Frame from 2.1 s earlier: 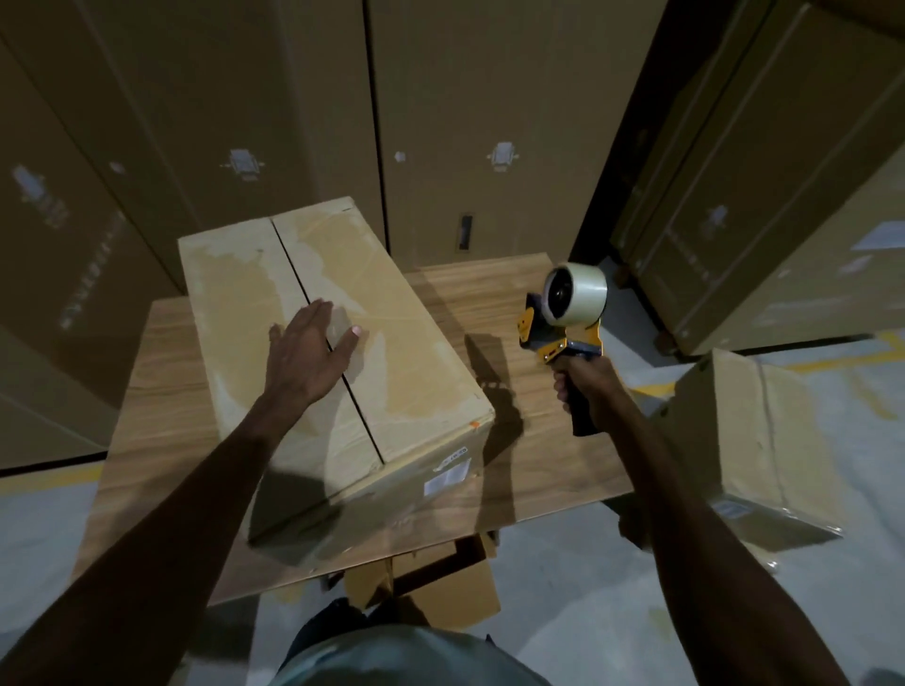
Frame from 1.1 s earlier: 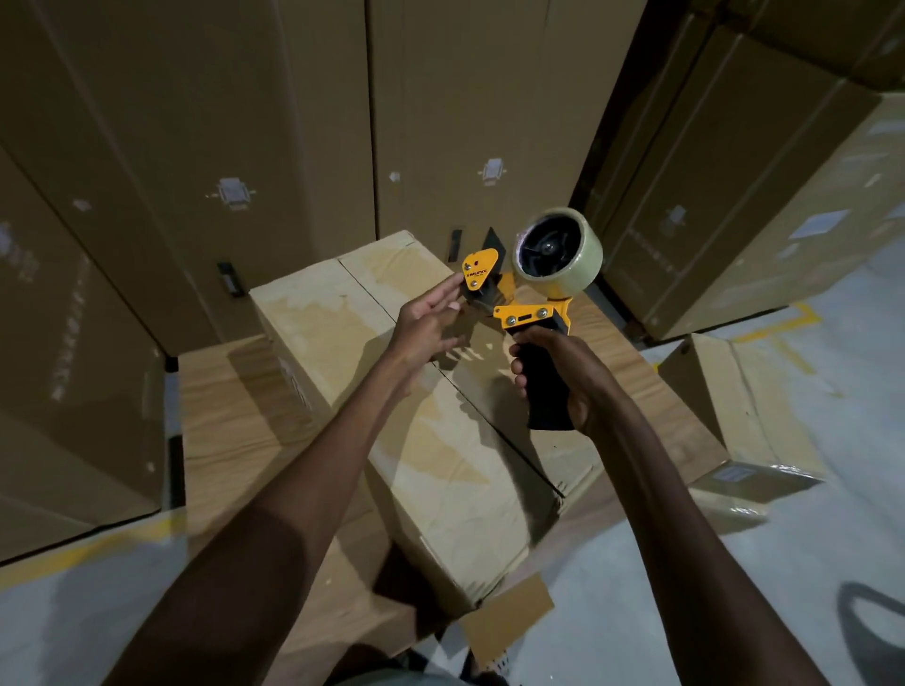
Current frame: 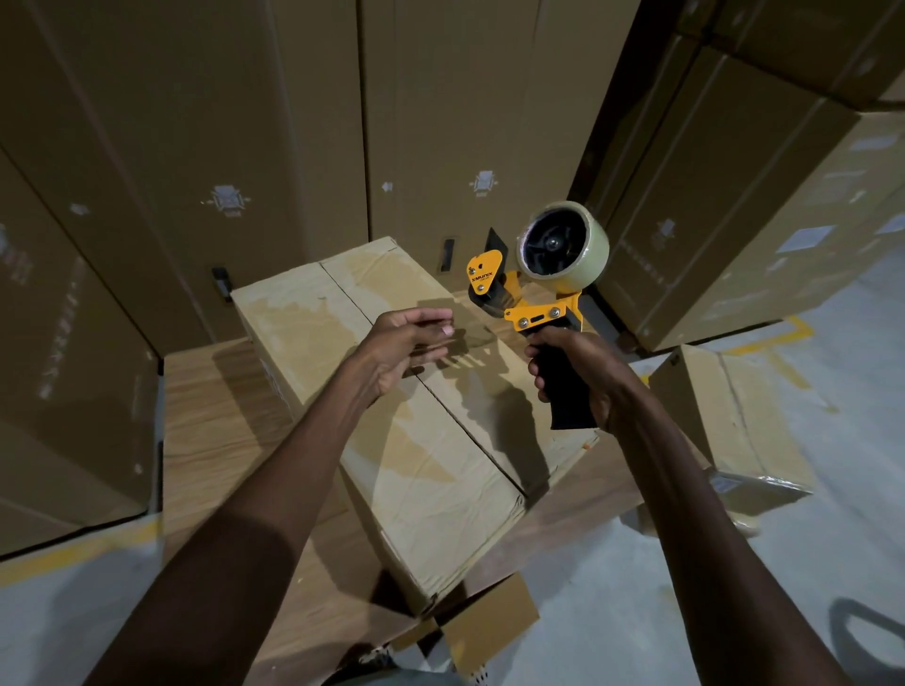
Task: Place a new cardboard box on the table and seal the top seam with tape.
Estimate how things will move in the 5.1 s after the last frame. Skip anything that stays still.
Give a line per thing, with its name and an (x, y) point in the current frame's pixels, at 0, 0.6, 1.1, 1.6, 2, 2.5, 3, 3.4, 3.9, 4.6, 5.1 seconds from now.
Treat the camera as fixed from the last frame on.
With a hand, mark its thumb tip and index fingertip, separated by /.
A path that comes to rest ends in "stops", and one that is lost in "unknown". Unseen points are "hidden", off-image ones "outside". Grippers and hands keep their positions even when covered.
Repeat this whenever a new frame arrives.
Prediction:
yellow and black tape dispenser: (544, 297) (554, 307) (555, 335) (494, 333) (447, 321) (425, 307) (408, 316) (406, 322) (402, 321) (427, 353) (450, 377)
left hand: (450, 335)/(452, 316) (452, 331)/(450, 315) (382, 305)/(384, 291) (375, 244)/(370, 256) (343, 266)/(342, 242) (321, 232)/(319, 207) (307, 245)/(309, 224) (324, 261)/(317, 245) (338, 273)/(328, 255) (345, 282)/(335, 257) (365, 306)/(352, 278)
right hand: (526, 345)/(526, 356) (545, 357)/(546, 370) (557, 387)/(560, 399) (499, 384)/(504, 398) (442, 361)/(460, 386) (421, 347)/(430, 367) (408, 357)/(412, 371) (409, 363)/(412, 374) (408, 360)/(412, 376) (434, 395)/(441, 411) (462, 420)/(465, 432)

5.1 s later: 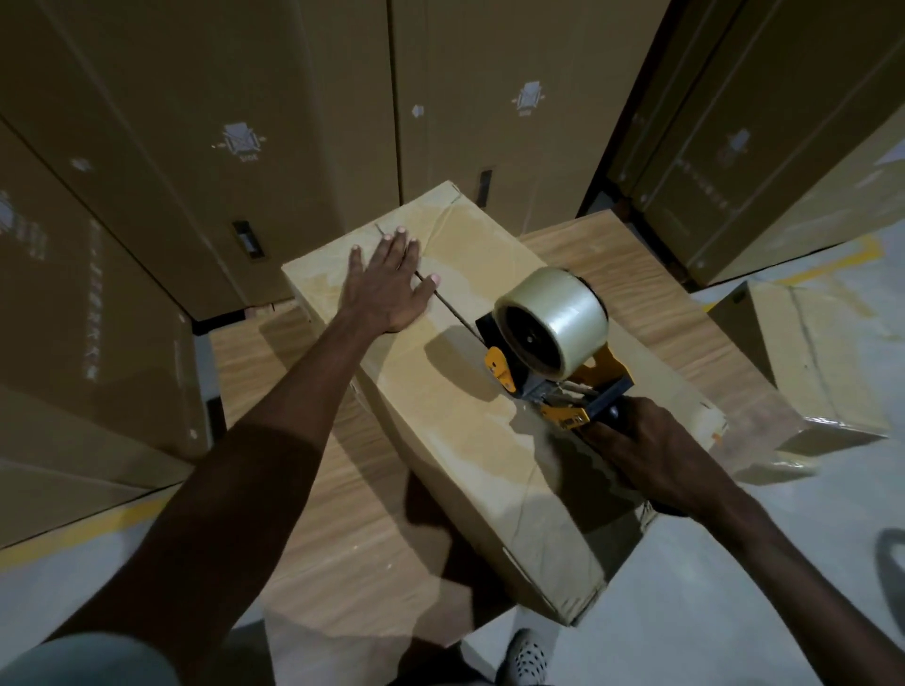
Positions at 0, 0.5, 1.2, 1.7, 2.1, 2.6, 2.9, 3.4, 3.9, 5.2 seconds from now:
yellow and black tape dispenser: (559, 368) (569, 380) (640, 448) (666, 475) (704, 503) (727, 561) (708, 564) (676, 550) (763, 502) (699, 347)
left hand: (433, 275)/(412, 239) (463, 315)/(439, 274) (513, 373)/(482, 324) (508, 341)/(478, 301) (538, 367)/(503, 324) (613, 431)/(565, 371) (613, 433)/(563, 372) (612, 432)/(562, 372) (611, 430)/(559, 368) (654, 407)/(569, 350)
right hand: (578, 419)/(583, 434) (587, 436)/(597, 456) (659, 507)/(693, 543) (679, 541)/(708, 579) (718, 579)/(738, 607) (727, 628)/(753, 651) (718, 629)/(735, 653) (675, 610)/(687, 624) (735, 554)/(747, 573) (691, 384)/(691, 396)

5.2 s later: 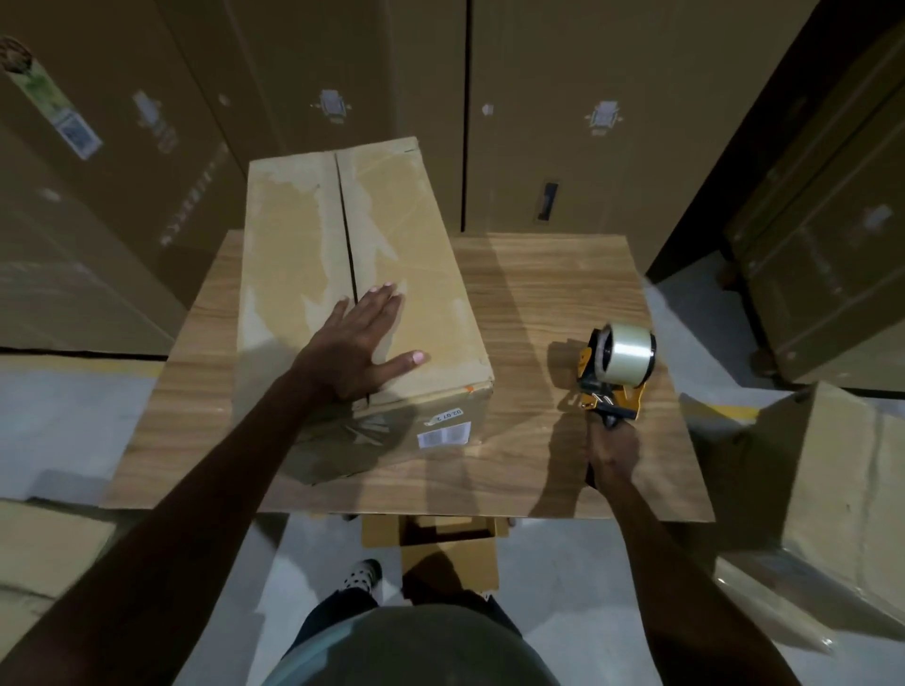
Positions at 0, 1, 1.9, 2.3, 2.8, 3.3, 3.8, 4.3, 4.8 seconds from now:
long cardboard box: (353, 304) (357, 301) (366, 298) (366, 296) (359, 298) (389, 313) stops
left hand: (420, 356)/(397, 294) (341, 432)/(339, 346) (333, 438)/(331, 344) (331, 448)/(329, 351) (304, 354)/(304, 312) (316, 215)/(314, 188) (325, 171)/(335, 144) stops
right hand: (589, 415)/(590, 430) (408, 387)/(431, 358) (343, 426)/(390, 354) (355, 431)/(390, 355) (345, 359)/(381, 335) (357, 228)/(362, 201) (333, 171)/(343, 147) (329, 190)/(344, 167) (330, 226)/(352, 204)

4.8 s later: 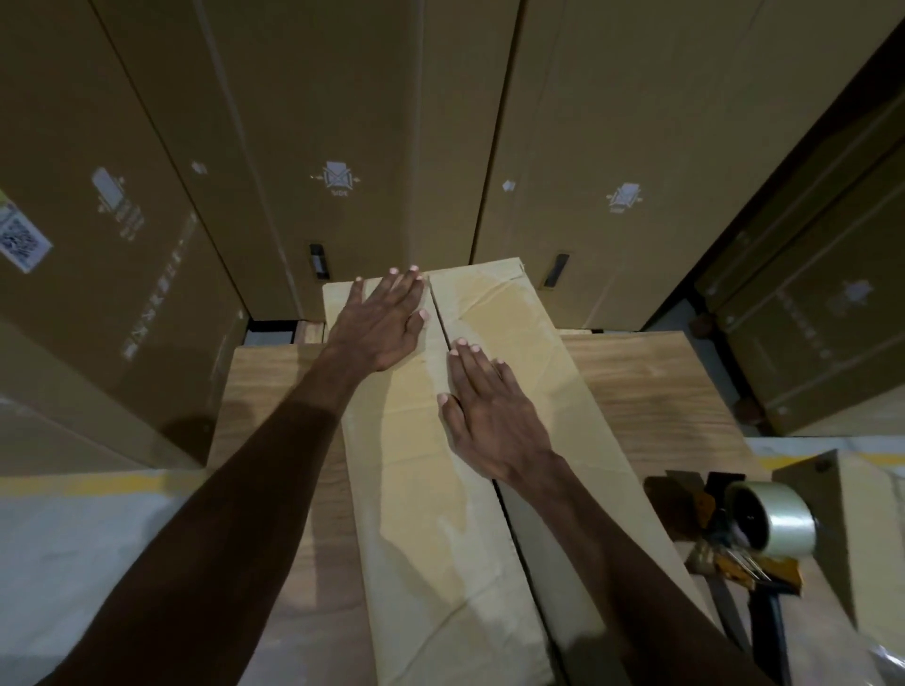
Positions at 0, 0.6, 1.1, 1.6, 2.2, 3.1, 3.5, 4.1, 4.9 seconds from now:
long cardboard box: (492, 467) (492, 467) (492, 467) (492, 467) (486, 478) (392, 575) (393, 557) (413, 557) (413, 557)
yellow and black tape dispenser: (752, 552) (752, 552) (752, 552) (752, 552) (752, 552) (752, 552) (752, 552) (752, 552) (784, 526)
left hand: (423, 309)/(419, 274) (448, 355)/(441, 316) (461, 391)/(453, 347) (481, 447)/(474, 397) (512, 516)/(495, 452) (588, 663)/(522, 546) (610, 592)/(570, 487) (652, 510)/(614, 438) (656, 514)/(615, 437)
right hand: (448, 395)/(458, 353) (466, 462)/(478, 404) (487, 560)/(504, 480) (523, 642)/(521, 539) outside/(543, 606) (614, 607)/(632, 524) (619, 549)/(629, 472) (807, 608)/(814, 625) (761, 570)/(760, 579)

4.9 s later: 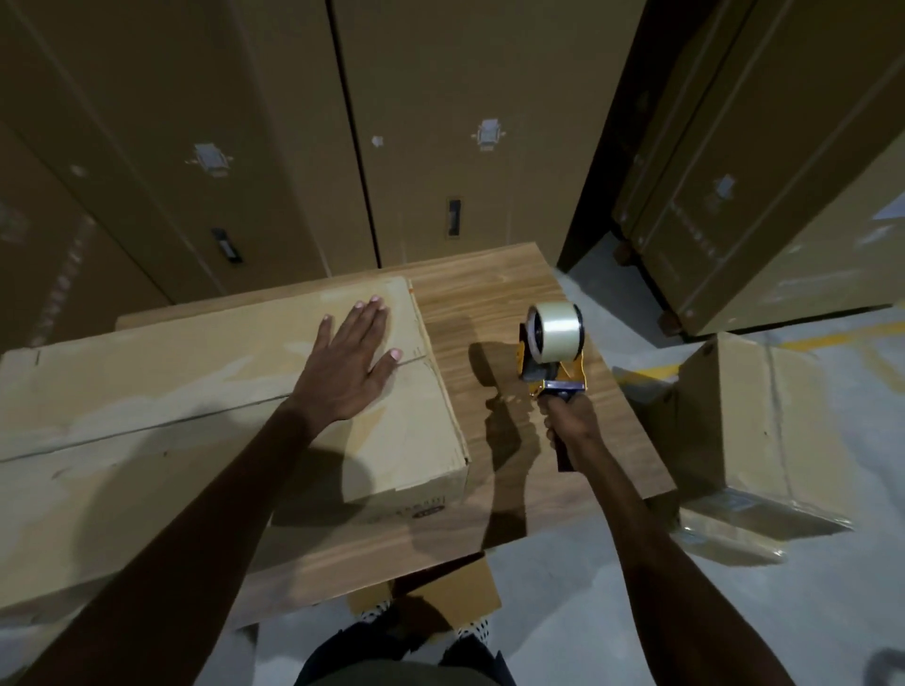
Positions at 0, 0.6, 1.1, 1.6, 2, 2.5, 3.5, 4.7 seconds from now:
yellow and black tape dispenser: (554, 364) (549, 290) (541, 303) (553, 303) (548, 315) (522, 340) (484, 371) (474, 368)
left hand: (397, 351)/(382, 307) (448, 300)/(458, 251) (449, 308)/(456, 286) (444, 269)/(450, 296) (440, 308)/(435, 296) (413, 265)/(398, 250) (401, 268)/(381, 254) (406, 308)/(406, 275)
right hand: (538, 401)/(542, 409) (502, 333)/(497, 348) (495, 346)/(486, 359) (508, 350)/(499, 363) (512, 375)/(514, 388) (492, 405)/(490, 421) (462, 423)/(461, 438) (457, 421)/(458, 444)

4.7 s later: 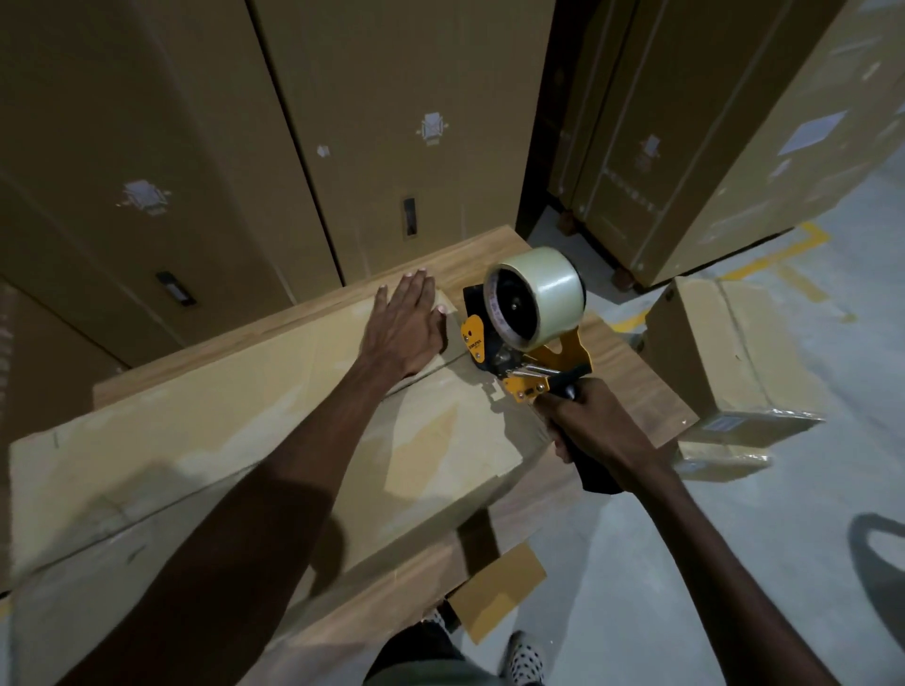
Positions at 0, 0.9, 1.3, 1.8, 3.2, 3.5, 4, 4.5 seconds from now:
yellow and black tape dispenser: (534, 347) (590, 417) (616, 450) (637, 501) (677, 365) (640, 327) (601, 375) (603, 381)
left hand: (438, 307)/(425, 275) (457, 328)/(433, 294) (483, 350)/(455, 314) (496, 357)/(470, 320) (512, 357)/(470, 312) (506, 351)/(467, 306) (505, 352)/(462, 309) (502, 391)/(447, 363)
right hand: (536, 399)/(547, 420) (586, 469)/(605, 492) (606, 505)/(618, 522) (627, 559)/(655, 587) (639, 406)/(649, 415) (616, 369)/(628, 375) (581, 414)/(588, 423) (585, 412)/(608, 411)

